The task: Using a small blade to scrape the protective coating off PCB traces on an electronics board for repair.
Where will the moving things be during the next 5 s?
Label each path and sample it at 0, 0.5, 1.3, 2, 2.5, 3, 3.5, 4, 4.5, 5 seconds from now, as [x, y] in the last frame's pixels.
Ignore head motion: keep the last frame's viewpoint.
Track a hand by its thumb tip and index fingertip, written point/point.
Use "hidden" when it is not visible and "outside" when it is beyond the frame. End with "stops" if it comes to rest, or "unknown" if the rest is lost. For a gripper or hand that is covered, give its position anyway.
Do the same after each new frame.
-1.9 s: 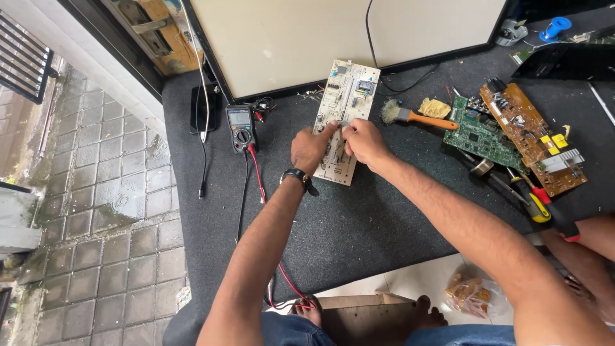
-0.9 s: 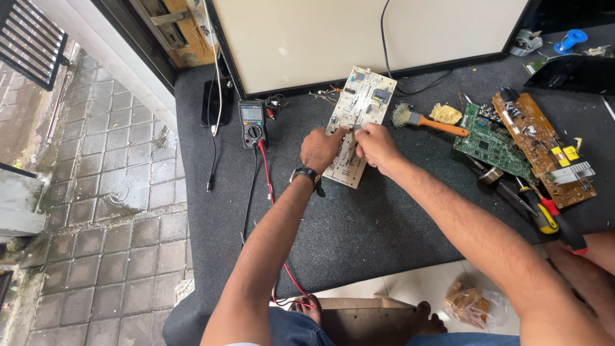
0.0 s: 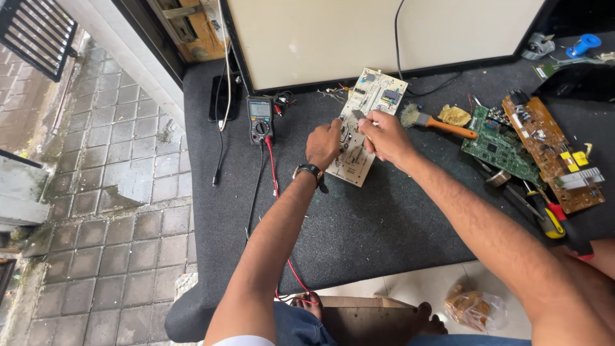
long cream circuit board: [365, 126] [365, 130] [368, 133] [369, 123] [371, 121] [362, 132] [352, 161] stops
small scraping blade: [360, 116] [380, 129] [371, 149] [374, 155] [387, 162] [399, 175] [404, 186] [408, 185] [407, 181] [388, 178]
left hand: [340, 124]/[339, 139] [334, 123]/[335, 136] [338, 126]/[339, 141] [357, 121]/[343, 129] [357, 121]/[351, 122] [344, 128]/[335, 131] [337, 149]/[327, 142] [334, 145]/[331, 142] [348, 160]/[330, 147] [344, 158]/[331, 143]
right hand: [361, 122]/[361, 131] [381, 131]/[381, 138] [374, 153]/[376, 161] [379, 163]/[376, 157] [385, 167]/[379, 161] [403, 177]/[403, 177] [407, 190]/[412, 195] [412, 186]/[414, 191] [411, 184]/[416, 188] [395, 182]/[393, 185]

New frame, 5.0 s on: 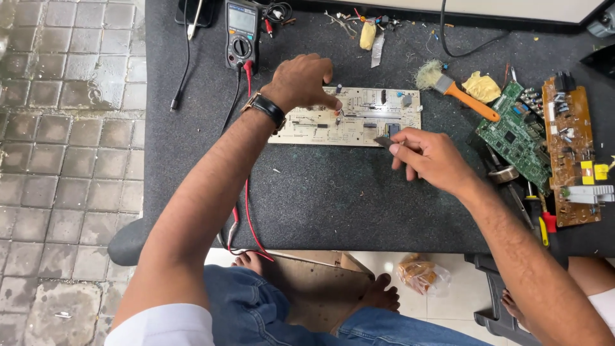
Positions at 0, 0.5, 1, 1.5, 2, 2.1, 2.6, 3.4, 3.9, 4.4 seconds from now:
small scraping blade: [386, 143] [358, 117] [349, 118] [350, 115] [349, 116] [348, 118] [355, 117] [348, 113] stops
right hand: [392, 150]/[389, 153] [364, 121]/[362, 127] [354, 124]/[352, 126] [356, 123]/[352, 125] [356, 123]/[353, 126] [354, 127]/[352, 125] [364, 121]/[360, 125] [357, 115]/[359, 120] [359, 112]/[359, 117] [352, 113]/[354, 118]

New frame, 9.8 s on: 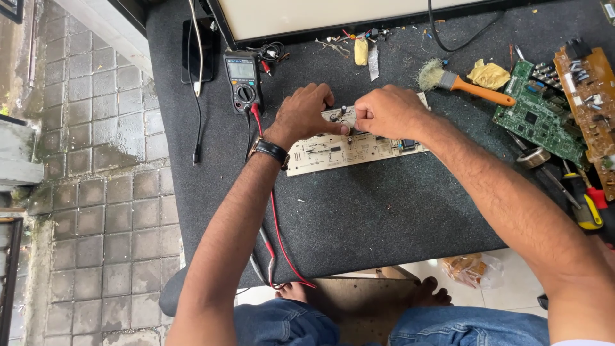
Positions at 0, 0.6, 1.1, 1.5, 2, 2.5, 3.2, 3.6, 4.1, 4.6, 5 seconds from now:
small scraping blade: [354, 129] [352, 129] [352, 129] [351, 128] [351, 128] [350, 130] [366, 120] [357, 131] stops
right hand: [357, 124]/[362, 128] [355, 124]/[360, 129] [356, 123]/[360, 127] [355, 123]/[357, 126] [353, 120]/[356, 125] [352, 126]/[356, 128] [372, 132]/[369, 127] [366, 129]/[364, 130] [363, 130]/[360, 130] stops

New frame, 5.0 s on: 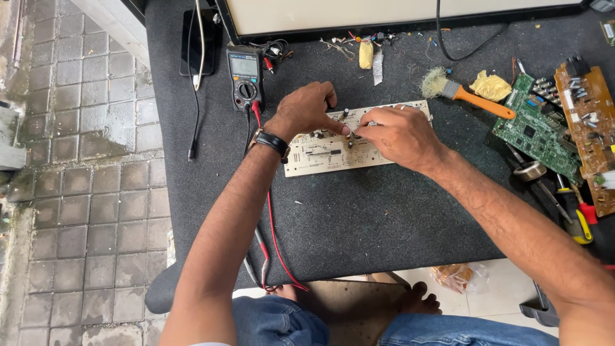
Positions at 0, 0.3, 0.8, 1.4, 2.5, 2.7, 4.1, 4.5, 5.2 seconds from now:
small scraping blade: [357, 134] [358, 133] [356, 133] [354, 134] [356, 134] [358, 134] [376, 148] stops
left hand: [349, 136]/[332, 108] [349, 135]/[332, 106] [350, 136]/[332, 107] [348, 135]/[332, 107] [348, 135]/[332, 107] [348, 135]/[331, 106] [347, 127]/[330, 105] [343, 119]/[330, 103] [350, 117]/[332, 110]
right hand: [363, 132]/[361, 133] [365, 132]/[362, 133] [364, 131]/[361, 133] [363, 132]/[361, 134] [366, 131]/[363, 133] [368, 130]/[366, 133] [386, 150]/[377, 143] stops

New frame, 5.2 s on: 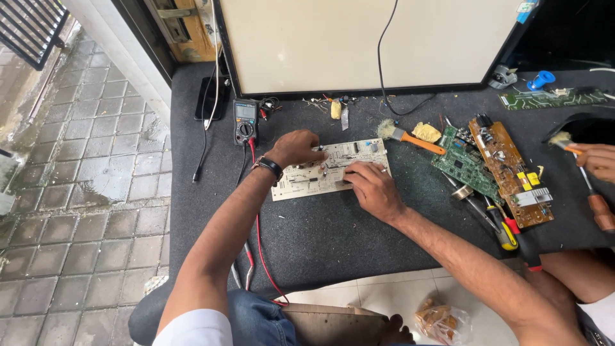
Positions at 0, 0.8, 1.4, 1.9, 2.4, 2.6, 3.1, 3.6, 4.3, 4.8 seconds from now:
long cream circuit board: [331, 168] [338, 119] [368, 79] [334, 70] [327, 71] [320, 72] [321, 76] [322, 75] [317, 67] [313, 64]
small scraping blade: [345, 181] [345, 202] [339, 201] stops
left hand: [327, 158]/[313, 153] [327, 116]/[314, 119] [333, 98]/[315, 98] [301, 74]/[308, 94] [303, 80]/[314, 82] [302, 77]/[303, 76] [291, 81]/[292, 85] [294, 87]/[305, 87] [284, 79]/[307, 81] [285, 74]/[283, 68]
right hand: [351, 182]/[345, 178] [349, 202]/[346, 200] [346, 203]/[345, 201] stops

